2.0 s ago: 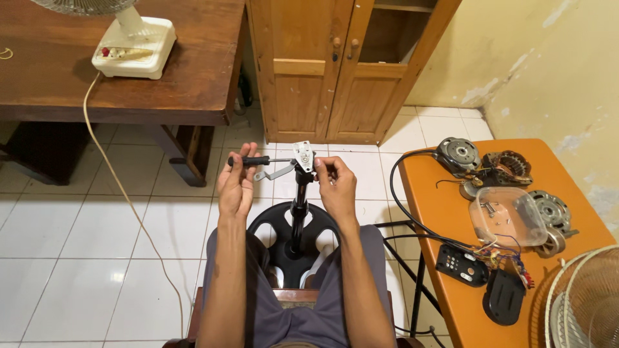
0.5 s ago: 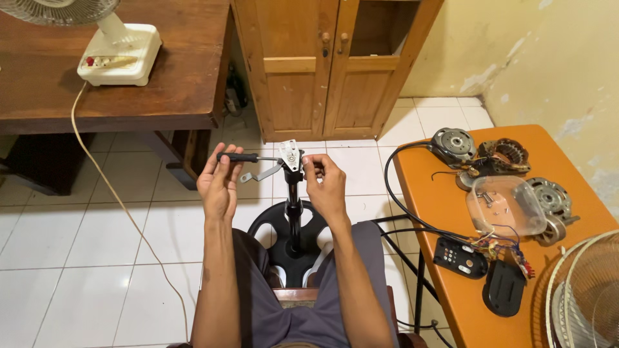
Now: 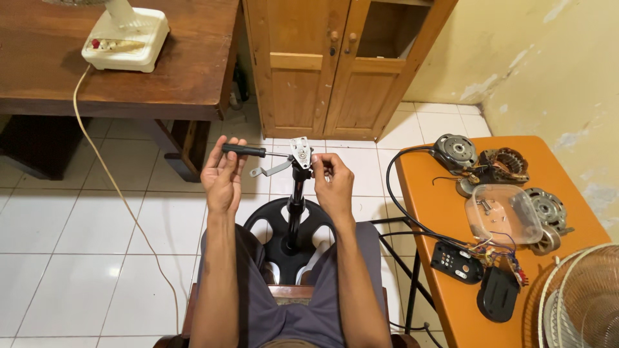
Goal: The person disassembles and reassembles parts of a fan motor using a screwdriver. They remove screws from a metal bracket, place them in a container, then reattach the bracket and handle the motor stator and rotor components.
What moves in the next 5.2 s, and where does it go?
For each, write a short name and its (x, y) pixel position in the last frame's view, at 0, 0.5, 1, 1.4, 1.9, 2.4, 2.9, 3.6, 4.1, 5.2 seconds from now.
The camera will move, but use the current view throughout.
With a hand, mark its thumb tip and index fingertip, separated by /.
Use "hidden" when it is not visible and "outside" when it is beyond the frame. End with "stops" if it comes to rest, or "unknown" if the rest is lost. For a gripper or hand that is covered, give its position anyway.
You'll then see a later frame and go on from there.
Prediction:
left hand: (231, 153)/(226, 138) (231, 154)/(229, 142) (235, 149)/(238, 142) (234, 155)/(235, 146) (232, 149)/(237, 142) (236, 151)/(236, 146) (235, 147)/(237, 139) (235, 147)/(235, 142) (236, 148)/(238, 145) (239, 150)/(241, 145)

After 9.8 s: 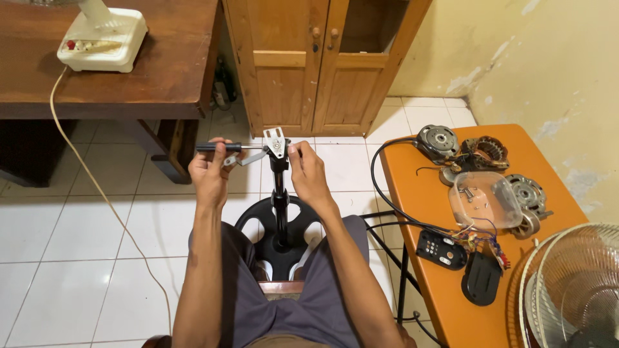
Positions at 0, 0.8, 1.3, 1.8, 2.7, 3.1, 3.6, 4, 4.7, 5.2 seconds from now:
black-handled screwdriver: (230, 147) (252, 177) (361, 202) (382, 201) (432, 217) (509, 256) (516, 265) (497, 228) (504, 239) (495, 227)
clear plastic container of screws: (485, 200) (485, 200) (485, 200) (485, 200) (485, 200) (485, 200) (485, 200) (490, 198) (459, 203) (458, 198)
left hand: (220, 146)/(222, 141) (252, 181)/(227, 165) (349, 219)/(357, 218) (368, 191)/(374, 176) (390, 198)/(379, 208) (447, 230)/(447, 221) (463, 236)/(462, 228) (476, 208)/(474, 199) (444, 197)/(446, 192) (440, 190)/(445, 183)
right hand: (292, 149)/(292, 157) (296, 192)/(299, 174) (370, 187)/(363, 167) (370, 200)/(372, 179) (423, 220)/(430, 207) (497, 254)/(508, 246) (500, 256)/(508, 258) (493, 223)/(496, 214) (488, 232)/(491, 233) (484, 221)/(486, 220)

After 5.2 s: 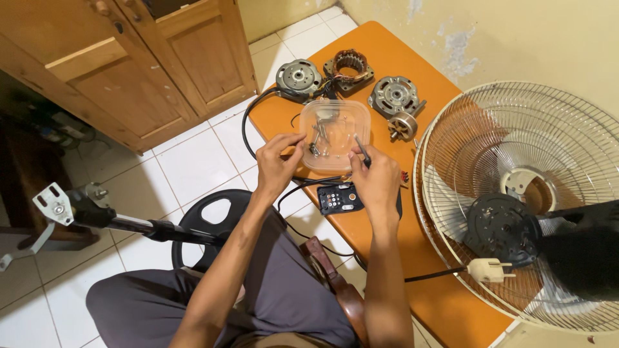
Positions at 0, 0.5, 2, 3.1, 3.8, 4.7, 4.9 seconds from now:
black-handled screwdriver: (365, 155) (338, 147) (334, 136) (321, 133) (314, 138) hidden hidden
left hand: (301, 143)/(302, 133) (298, 144)/(300, 133) (291, 147)/(292, 140) (291, 145)/(280, 131) (292, 144)/(281, 130) (292, 138)/(284, 127) (293, 138)/(286, 127)
right hand: (352, 154)/(355, 152) (329, 147)/(333, 145) (330, 138)/(327, 132) (328, 141)/(317, 133) (317, 144)/(314, 138) (318, 154)/(320, 148) (322, 152)/(321, 147)

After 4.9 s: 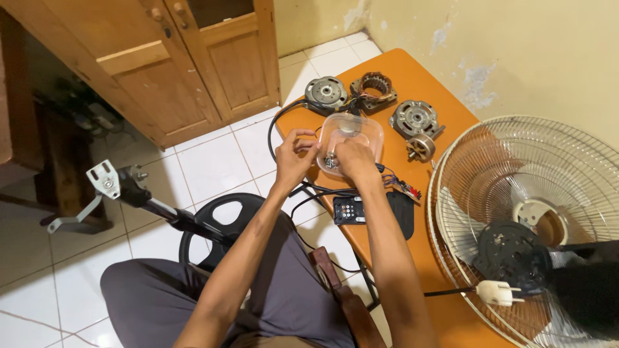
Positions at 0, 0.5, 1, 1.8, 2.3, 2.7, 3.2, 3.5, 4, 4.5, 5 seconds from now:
black-handled screwdriver: hidden (322, 152) (219, 185) (186, 184) (179, 199) (177, 203) (195, 188) (187, 189) (171, 175) (171, 173) (153, 201)
black fan stand with metal bracket: (134, 193) (134, 193) (134, 193) (141, 184) (147, 179) (147, 182) (146, 182) (145, 178) (140, 161) (139, 159) (129, 159)
small metal screw: hidden (296, 143) (183, 180) (153, 186) (147, 193) (145, 196) (159, 191) hidden hidden hidden hidden
left hand: (319, 145)/(313, 134) (289, 147)/(294, 134) (175, 185)/(178, 178) (142, 194)/(125, 181) (139, 192)/(141, 184) (137, 194)/(143, 187) (142, 193)/(144, 177) (138, 189)/(147, 171) (118, 166)/(138, 144) (115, 163)/(142, 148) (154, 221)/(153, 205)
right hand: (342, 162)/(342, 157) (303, 145)/(305, 140) (190, 187)/(192, 182) (155, 188)/(158, 185) (151, 196)/(153, 192) (149, 198)/(150, 195) (160, 199)/(174, 195) (151, 198)/(163, 163) (139, 180)/(152, 147) (137, 179)/(158, 157) (153, 194)/(146, 194)

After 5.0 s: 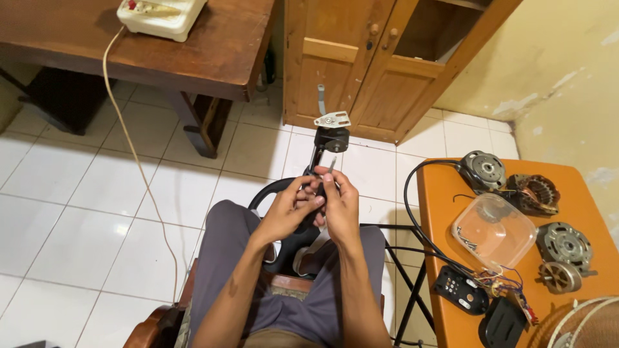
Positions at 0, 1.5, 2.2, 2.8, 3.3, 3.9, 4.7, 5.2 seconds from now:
black-handled screwdriver: (324, 184) (294, 184) (294, 181) (292, 175) stops
left hand: (319, 201)/(320, 186) (298, 191)/(300, 175) (296, 189)/(295, 168) (296, 173)/(293, 170) (295, 173)/(291, 169) (296, 172)/(293, 169) (295, 178)/(288, 169) (296, 172)/(290, 168)
right hand: (328, 179)/(318, 174) (331, 157)/(346, 136) (329, 158)/(348, 139) stops

